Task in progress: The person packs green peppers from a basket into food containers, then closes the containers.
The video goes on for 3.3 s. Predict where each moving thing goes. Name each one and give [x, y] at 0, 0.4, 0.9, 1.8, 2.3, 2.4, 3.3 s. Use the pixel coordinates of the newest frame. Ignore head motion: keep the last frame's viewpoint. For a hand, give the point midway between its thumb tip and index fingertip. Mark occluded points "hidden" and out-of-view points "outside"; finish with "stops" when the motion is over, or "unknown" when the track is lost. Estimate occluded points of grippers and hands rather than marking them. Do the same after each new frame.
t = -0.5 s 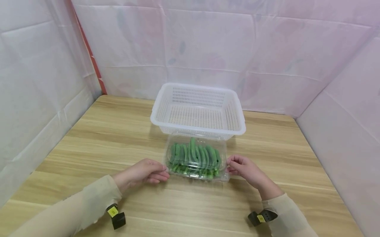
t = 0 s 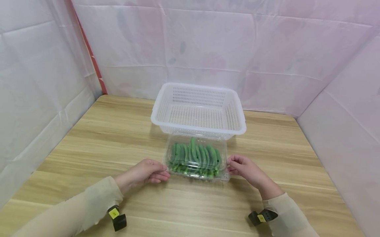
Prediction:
right hand: [234, 165] [234, 165] [235, 165] [235, 173] [232, 182] stops

